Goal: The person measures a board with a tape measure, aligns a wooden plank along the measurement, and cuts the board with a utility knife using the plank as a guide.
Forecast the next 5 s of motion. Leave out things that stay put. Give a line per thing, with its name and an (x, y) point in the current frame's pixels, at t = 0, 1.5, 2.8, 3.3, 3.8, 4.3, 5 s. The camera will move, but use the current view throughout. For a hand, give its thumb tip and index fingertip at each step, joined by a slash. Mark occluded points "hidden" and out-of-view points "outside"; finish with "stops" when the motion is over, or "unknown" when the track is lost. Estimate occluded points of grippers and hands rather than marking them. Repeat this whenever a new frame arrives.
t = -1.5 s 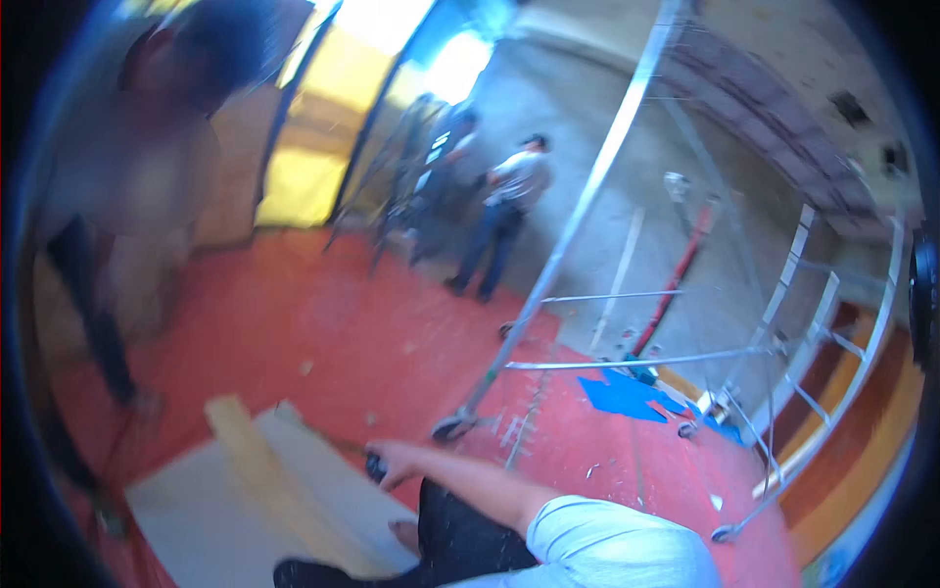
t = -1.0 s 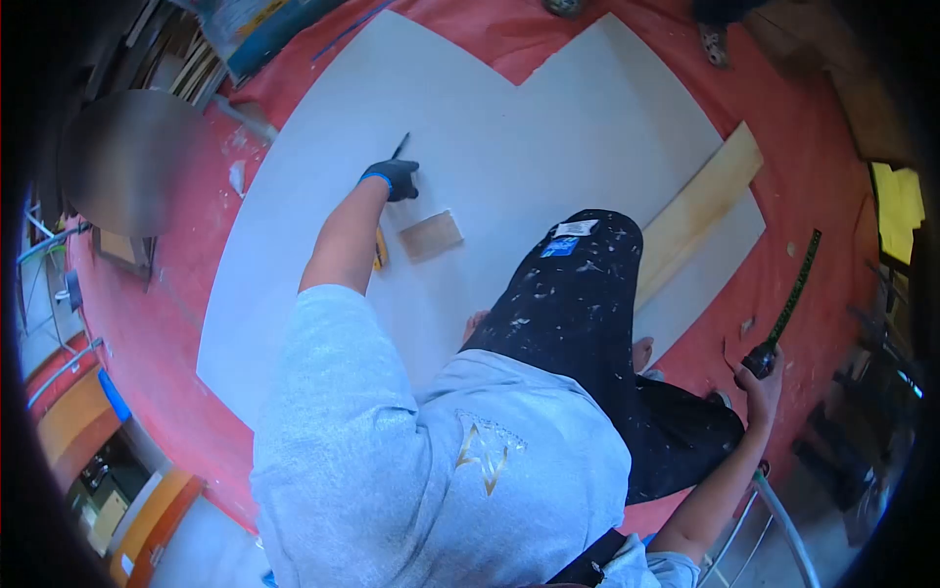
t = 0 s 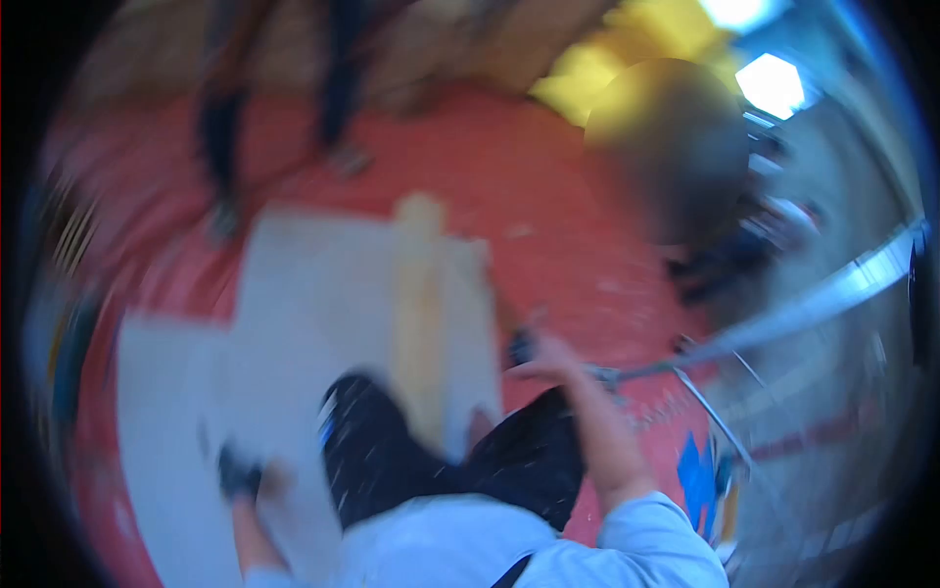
left hand: (273, 454)/(245, 426) (337, 345)/(316, 318) unknown

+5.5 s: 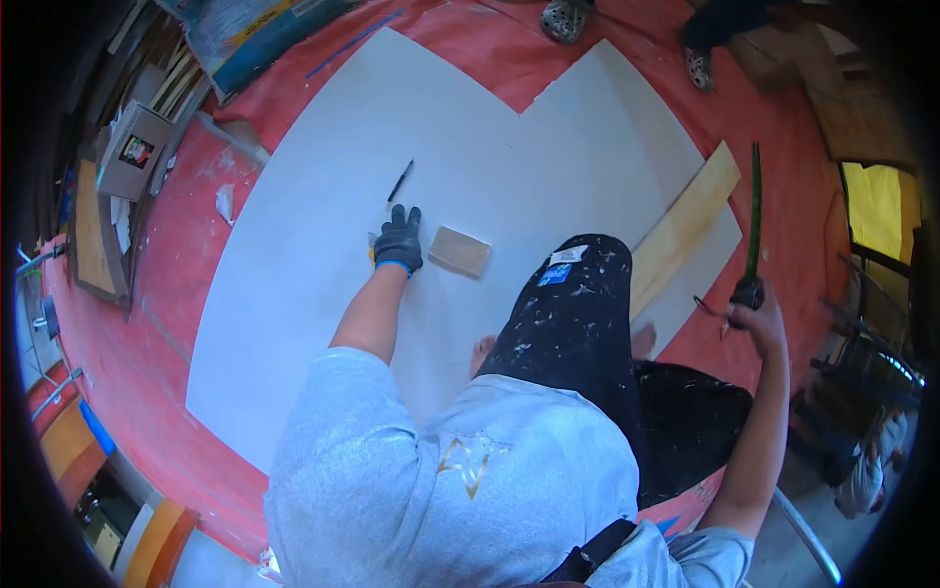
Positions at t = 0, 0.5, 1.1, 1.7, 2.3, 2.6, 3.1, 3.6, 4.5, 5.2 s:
black tape measure: (748, 294) (601, 188) (564, 105) (557, 89) (556, 91) (484, 145) (454, 179) stops
right hand: (729, 308)/(744, 273) (603, 168)/(603, 170) (565, 83)/(565, 92) (566, 66)/(557, 75) (564, 69)/(555, 77) (486, 125)/(489, 129) (442, 170)/(469, 174) stops

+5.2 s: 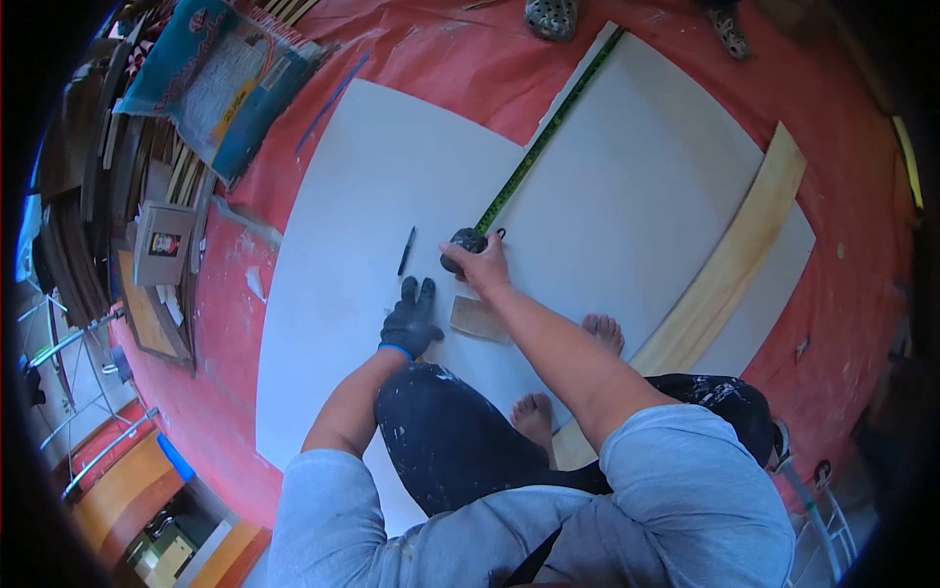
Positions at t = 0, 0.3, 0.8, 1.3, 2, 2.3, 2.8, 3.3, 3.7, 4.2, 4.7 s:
black tape measure: (464, 247) (467, 249) (468, 247) (469, 249) (471, 251) (475, 245) (569, 270) (608, 274) (708, 274) (745, 338) (772, 358)
small tan sanding block: (477, 319) (477, 319) (477, 319) (477, 319) (477, 319) (477, 319) (472, 315) (466, 310) (462, 307) (462, 306) (594, 270)
left hand: (439, 340)/(425, 282) (438, 338)/(426, 281) (439, 339)/(427, 280) (437, 340)/(426, 280) (438, 340)/(425, 280) (437, 338)/(426, 279) (479, 316)/(482, 294) (451, 309)/(448, 289) (461, 323)/(446, 291) (459, 327)/(444, 295) (590, 311)/(567, 259)
right hand: (441, 246)/(485, 235) (445, 245)/(487, 234) (445, 246)/(490, 234) (445, 247)/(490, 236) (448, 248)/(492, 237) (451, 246)/(494, 234) (543, 266)/(586, 259) (599, 263)/(629, 260) (706, 255)/(714, 260) (737, 326)/(753, 326) (769, 347)/(791, 340)

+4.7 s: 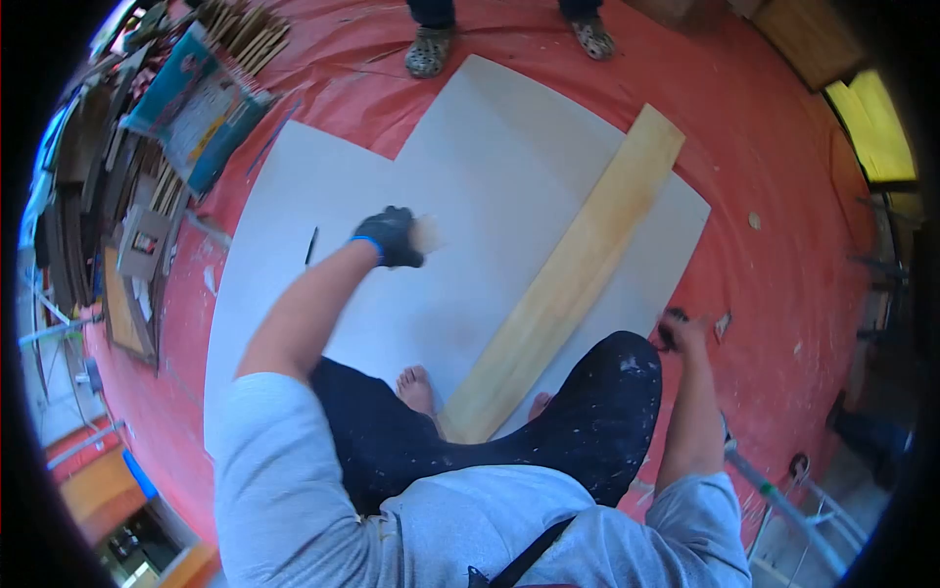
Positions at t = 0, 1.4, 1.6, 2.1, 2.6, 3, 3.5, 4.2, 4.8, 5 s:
black tape measure: (671, 328) hidden hidden hidden hidden hidden hidden hidden (624, 310) (624, 310)
long wooden plank: (560, 291) (560, 291) (560, 291) (540, 305) (479, 281) (469, 272) (430, 264) (383, 254) (361, 265) (356, 267)
small tan sanding block: (423, 235) (448, 268) (592, 234) (633, 237) stops
left hand: (416, 265)/(402, 229) (467, 285)/(432, 255) (587, 265)/(557, 216) (530, 371)/(508, 340) (446, 328)/(411, 284) (471, 336)/(452, 276) unknown
right hand: (659, 314)/(695, 309) (598, 305)/(622, 256) (597, 304)/(622, 259) (596, 307)/(621, 256) (596, 309)/(629, 259) (596, 308)/(629, 260) (598, 309)/(628, 258) (597, 308)/(629, 256) (556, 268)/(580, 244) (435, 244)/(468, 208)

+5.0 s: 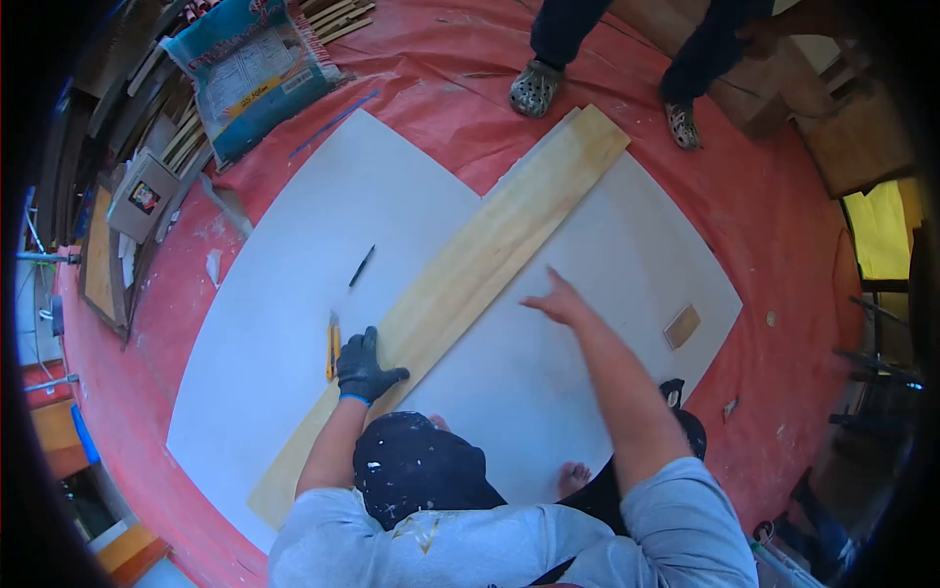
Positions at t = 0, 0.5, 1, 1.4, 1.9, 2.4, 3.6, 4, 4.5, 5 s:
long wooden plank: (432, 312) (424, 320) (411, 323) (408, 327) (411, 322) (414, 325) (420, 315) (424, 314) (415, 319) (427, 301)
left hand: (403, 375)/(369, 329) (412, 408)/(387, 354) (409, 407)/(391, 358) (407, 409)/(394, 361) (406, 406)/(394, 364) (412, 411)/(400, 368) unknown
right hand: (520, 304)/(550, 270) (485, 317)/(512, 265) (484, 315)/(513, 263) (486, 315)/(513, 264) (491, 314)/(515, 266) (498, 310)/(517, 270) (489, 288)/(513, 230) (490, 289)/(512, 232) (459, 292)/(514, 232) unknown

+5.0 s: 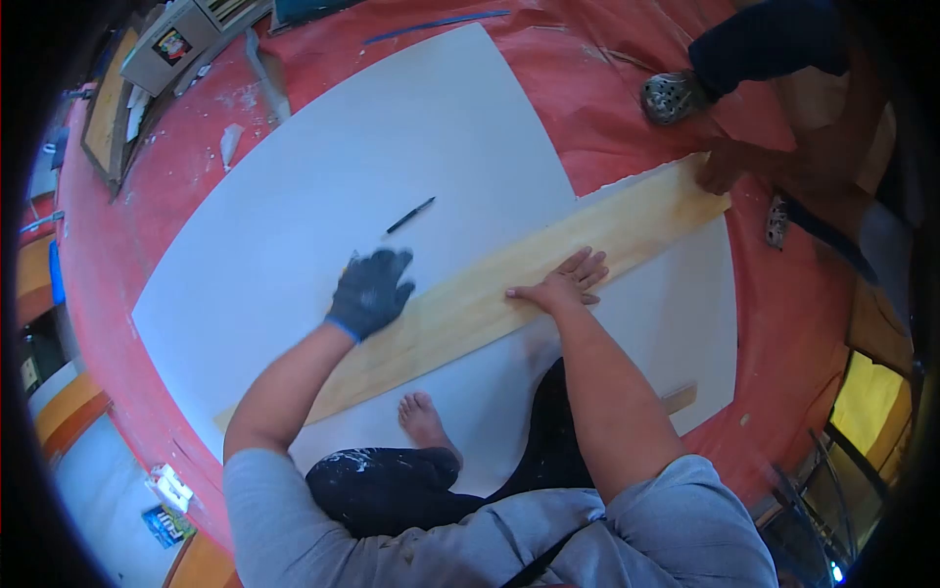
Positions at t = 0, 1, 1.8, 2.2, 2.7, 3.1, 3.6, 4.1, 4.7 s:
long wooden plank: (478, 302) (515, 283) (656, 228) (660, 226) (565, 258) (516, 279) (515, 281) (650, 231) (637, 239)
black pen: (410, 215) (547, 173) (701, 149) (674, 161) (633, 180) (593, 200) (566, 210) (701, 147) (693, 146)
left hand: (407, 288)/(401, 259) (534, 181)/(535, 170) (693, 149)/(691, 148) (691, 151)/(690, 152) (662, 164)/(656, 166) (582, 199)/(582, 201) (560, 204)/(562, 203) (693, 149)/(698, 145) (696, 150)/(692, 149)

